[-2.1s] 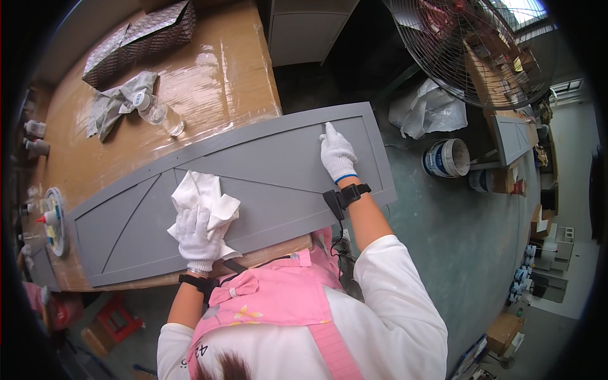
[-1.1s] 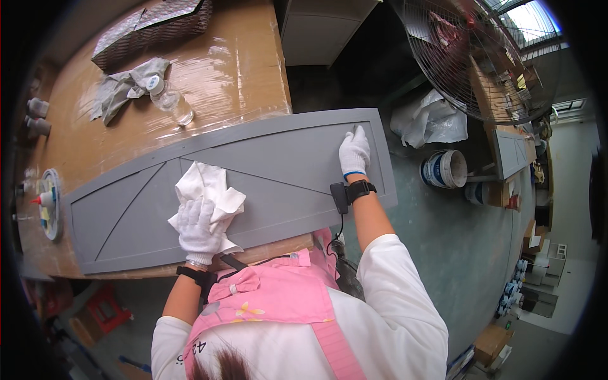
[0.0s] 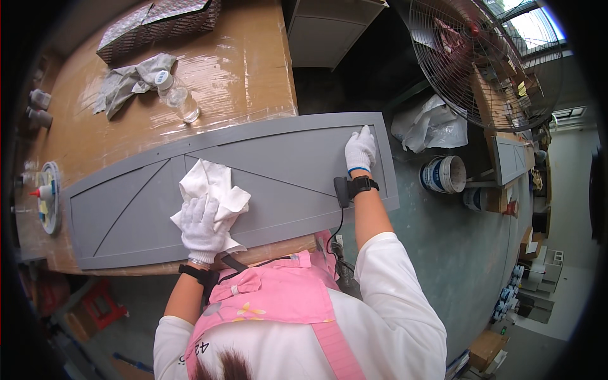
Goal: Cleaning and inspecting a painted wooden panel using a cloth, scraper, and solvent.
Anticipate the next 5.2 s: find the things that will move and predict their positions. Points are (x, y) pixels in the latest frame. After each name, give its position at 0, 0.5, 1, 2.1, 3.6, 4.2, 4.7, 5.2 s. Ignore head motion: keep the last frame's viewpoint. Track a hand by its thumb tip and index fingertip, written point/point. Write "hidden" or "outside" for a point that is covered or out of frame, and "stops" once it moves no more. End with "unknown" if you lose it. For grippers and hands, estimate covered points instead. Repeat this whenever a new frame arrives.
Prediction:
white wiping cloth: (213, 195) (213, 195) (213, 196) (213, 196) (268, 137) (358, 129) (377, 154) (355, 214)
small metal scraper blade: (363, 128) (363, 126) (358, 131) (347, 130) (420, 188) (430, 246) (417, 239) (410, 240)
left hand: (227, 220)/(214, 201) (227, 220)/(214, 202) (226, 220)/(213, 201) (227, 220)/(214, 201) (276, 140)/(253, 130) (356, 151)/(357, 131) (373, 170)/(370, 158) (349, 218)/(353, 208)
right hand: (356, 133)/(366, 128) (361, 132)/(362, 130) (356, 137)/(363, 134) (341, 136)/(351, 129) (420, 197)/(417, 195) (429, 250)/(427, 248) (421, 241)/(417, 239) (412, 243)/(408, 242)

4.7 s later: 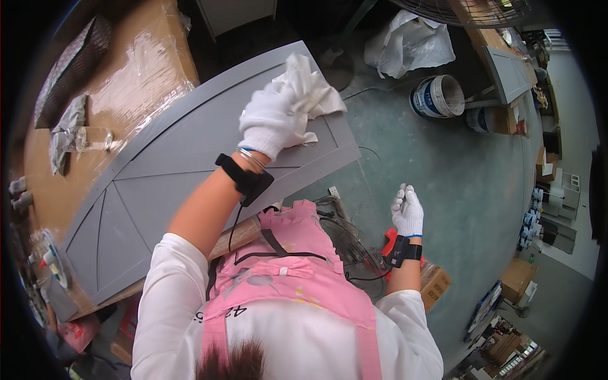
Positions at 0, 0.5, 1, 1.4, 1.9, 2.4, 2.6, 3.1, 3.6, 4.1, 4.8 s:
white wiping cloth: (306, 95) (281, 188) (248, 200) (246, 203) (244, 220) (197, 209) (143, 161) (192, 202) (122, 244) (176, 214) (162, 226)
small metal scraper blade: (406, 186) (397, 189) (345, 213) hidden hidden hidden hidden hidden hidden hidden hidden
left hand: (305, 118)/(298, 103) (270, 197)/(278, 180) (236, 209)/(228, 200) (235, 216)/(228, 199) (229, 242)/(226, 215) (174, 216)/(169, 210) (140, 186)/(134, 176) (182, 224)/(176, 205) (132, 256)/(120, 244) (195, 238)/(186, 231) (165, 245)/(155, 231)
right hand: (411, 188)/(405, 186) (400, 192)/(395, 191) (346, 197)/(341, 196) (339, 203)/(335, 203) (340, 203)/(336, 207) (344, 202)/(340, 205) (347, 196)/(342, 199) (350, 184)/(342, 185) (350, 199)/(349, 201) (360, 225)/(360, 226) (349, 241)/(352, 238)

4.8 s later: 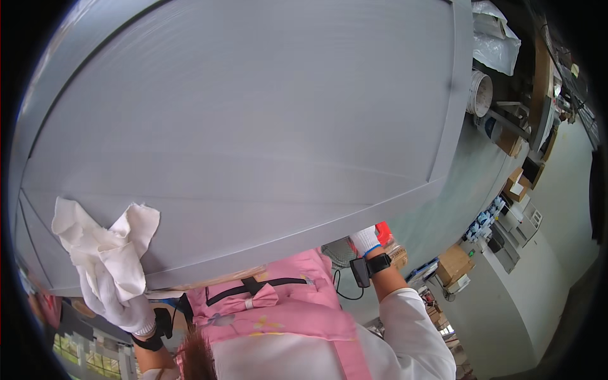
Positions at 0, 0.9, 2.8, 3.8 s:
white wiping cloth: (106, 242) (100, 235) (81, 266) hidden
left hand: (117, 269)/(98, 262) (106, 274)/(94, 232) (98, 279)/(83, 273) unknown
right hand: (343, 225)/(346, 220) (404, 210)/(402, 204) (483, 135)/(479, 122) unknown

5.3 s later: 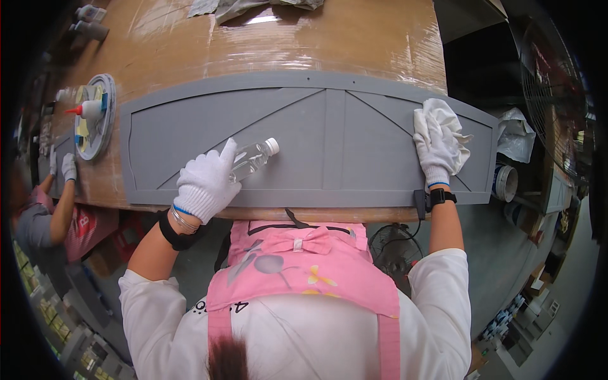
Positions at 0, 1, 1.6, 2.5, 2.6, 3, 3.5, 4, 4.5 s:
white wiping cloth: (445, 131) (440, 128) (439, 130) (315, 98) (325, 89) (320, 91) (300, 88) (357, 78) (357, 90)
clear plastic bottle with white cap: (247, 161) (256, 182) (206, 47) (209, 32) stops
left hand: (231, 184)/(231, 142) (239, 200)/(236, 158) (227, 63)/(198, 40) (170, 168)/(153, 158) stops
right hand: (419, 136)/(432, 116) (417, 139)/(431, 118) (420, 143)/(431, 126) (297, 114)/(303, 106) (295, 103)/(305, 97) (292, 83)/(305, 81) (277, 104)/(283, 95) (335, 78)/(344, 74) (339, 101)/(352, 97)

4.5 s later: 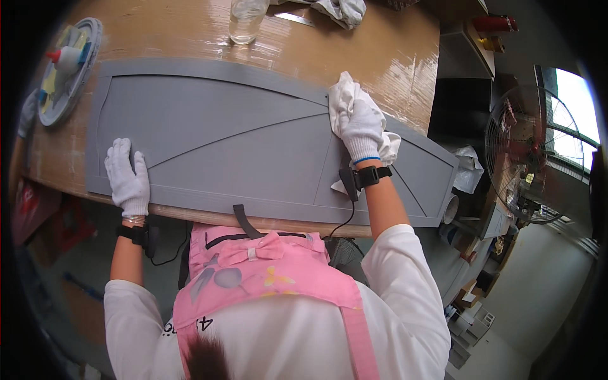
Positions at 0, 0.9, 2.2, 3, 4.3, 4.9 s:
white wiping cloth: (355, 114) (345, 134) (403, 201) (422, 233) (150, 180) (122, 186)
left hand: (137, 156)/(126, 141) (135, 156)/(125, 141) (127, 152)/(118, 141) (127, 146)/(119, 137) (99, 159)/(90, 141) (97, 162)/(88, 145)
right hand: (336, 120)/(348, 119) (328, 146)/(335, 143) (392, 192)/(397, 193) (439, 224)/(431, 215) (141, 194)/(134, 173) (118, 207)/(110, 176)

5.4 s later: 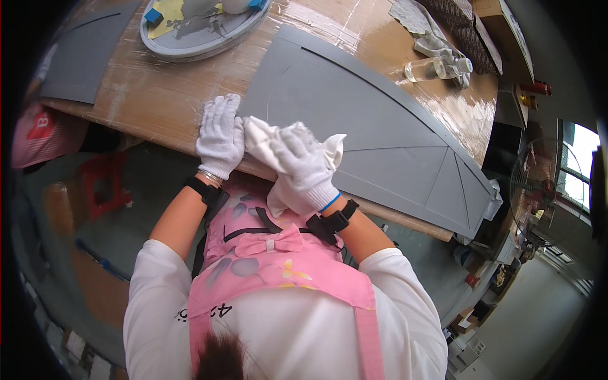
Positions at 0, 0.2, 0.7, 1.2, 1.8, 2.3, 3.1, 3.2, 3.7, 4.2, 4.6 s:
white wiping cloth: (290, 157) (285, 202) (330, 154) (400, 179) (383, 177) (381, 173) (278, 136) (309, 130) (323, 140) (425, 146) (463, 176)
left hand: (236, 122)/(236, 99) (233, 119)/(232, 96) (229, 125)/(232, 101) (224, 131)/(222, 110) (235, 144)/(222, 114) (239, 142)/(232, 116) (232, 128)/(236, 110) (231, 129)/(236, 110) (227, 126)/(234, 107) (322, 170)/(333, 146) (345, 196)/(363, 172)
right hand: (283, 164)/(275, 141) (316, 187)/(296, 178) (370, 147)/(379, 124) (423, 166)/(429, 154) (417, 166)/(423, 150) (414, 163)/(423, 146) (257, 139)/(256, 106) (316, 128)/(320, 105) (330, 145)/(331, 130) (418, 144)/(429, 125) (477, 191)/(483, 186)

